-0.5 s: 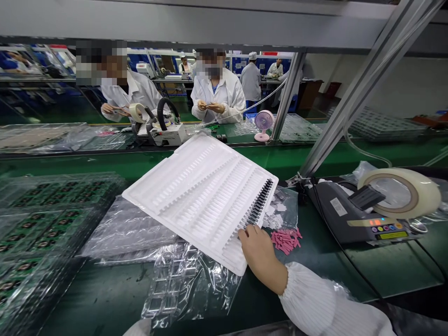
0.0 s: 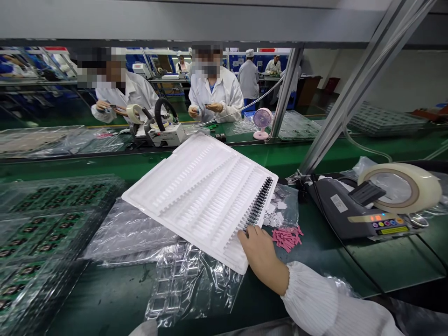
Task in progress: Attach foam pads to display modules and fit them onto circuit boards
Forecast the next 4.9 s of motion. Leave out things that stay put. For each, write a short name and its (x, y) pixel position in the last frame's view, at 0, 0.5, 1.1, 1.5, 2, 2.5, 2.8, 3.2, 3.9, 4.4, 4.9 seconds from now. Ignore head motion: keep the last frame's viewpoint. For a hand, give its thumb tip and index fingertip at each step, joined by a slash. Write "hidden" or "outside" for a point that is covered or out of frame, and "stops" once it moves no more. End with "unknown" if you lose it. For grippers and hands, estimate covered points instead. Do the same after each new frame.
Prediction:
stack of black display modules: hidden hidden hidden (260, 246) (275, 276) (267, 280) (261, 274) (259, 266) (232, 266) (252, 278) (246, 284)
right hand: (249, 237)/(243, 239) (250, 236)/(244, 239) (252, 238)/(245, 237) (265, 247)/(262, 244) (278, 272)/(274, 275) (275, 277)/(264, 278) (269, 281)/(246, 266) (253, 269)/(246, 254) (251, 227)/(250, 233) (252, 274)/(247, 266) (246, 284)/(236, 266)

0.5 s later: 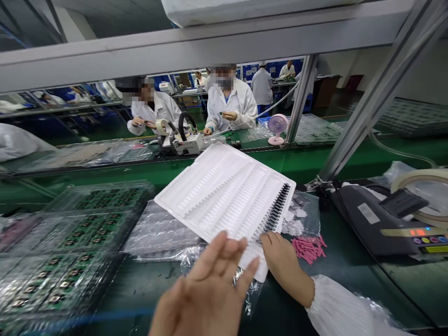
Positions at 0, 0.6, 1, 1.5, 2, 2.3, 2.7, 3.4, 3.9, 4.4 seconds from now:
stack of black display modules: hidden hidden (279, 252) (295, 283) (288, 286) (281, 280) (278, 272) (252, 269) (272, 283) (266, 289)
left hand: (185, 269)/(216, 240) (252, 282)/(252, 280) (262, 290)/(252, 295) (275, 268)/(285, 258) (285, 287)/(298, 291) (278, 270)/(287, 271) (276, 275)/(281, 278) (246, 264)/(258, 259) (267, 272)/(274, 277) (262, 284)/(273, 282)
right hand: (268, 241)/(262, 244) (270, 243)/(263, 242) (284, 253)/(281, 250) (298, 280)/(295, 283) (296, 285)/(284, 284) (289, 288)/(265, 270) (272, 274)/(264, 259) (269, 233)/(268, 238) (272, 278)/(266, 270) (265, 289)/(255, 270)

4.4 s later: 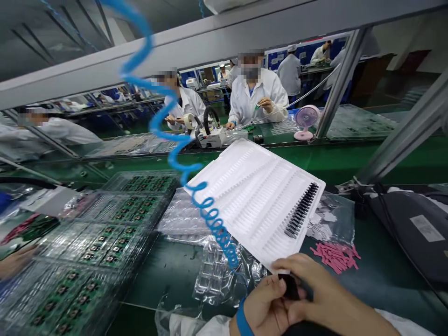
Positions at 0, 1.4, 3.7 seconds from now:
stack of black display modules: (288, 286) hidden (223, 251)

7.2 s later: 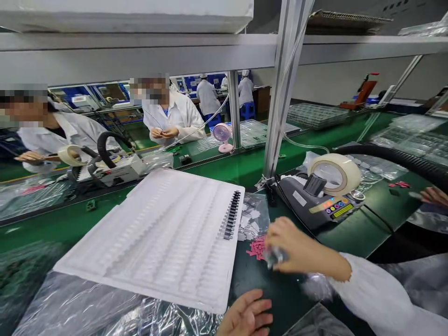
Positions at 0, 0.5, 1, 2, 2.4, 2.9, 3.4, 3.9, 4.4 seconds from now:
stack of black display modules: (275, 255) (274, 193) (269, 205) stops
stack of black display modules: hidden hidden (243, 233) (223, 299) (217, 277) (218, 277) (219, 277) (220, 277) (218, 273)
right hand: (276, 270)/(269, 252) (273, 209)/(274, 203) (238, 231)/(239, 231) (235, 292)/(229, 295) (230, 243)/(231, 244) unknown

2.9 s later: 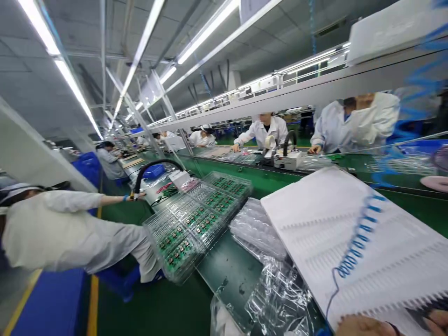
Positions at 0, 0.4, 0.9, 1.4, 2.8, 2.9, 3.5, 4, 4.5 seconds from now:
stack of black display modules: (407, 334) outside outside (402, 328) outside outside (405, 327) (417, 333) (409, 329)

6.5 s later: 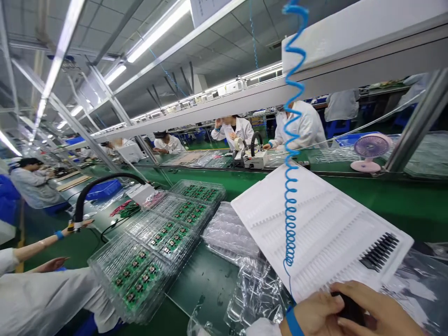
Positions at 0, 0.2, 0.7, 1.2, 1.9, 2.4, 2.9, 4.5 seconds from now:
stack of black display modules: (349, 308) (351, 312) (343, 290) (341, 300) (341, 293) (344, 290) (350, 303) outside
left hand: (349, 308)/(365, 306) (346, 303)/(360, 301) (344, 284)/(353, 290) (343, 289)/(359, 305) (342, 283)/(355, 297) (341, 280)/(353, 291) (346, 289)/(359, 304) outside
right hand: (343, 311)/(326, 289) (335, 316)/(320, 288) (375, 261)/(374, 260) (372, 270)/(372, 272) (358, 278)/(352, 272) (377, 255)/(373, 257) (358, 294)/(351, 288) outside

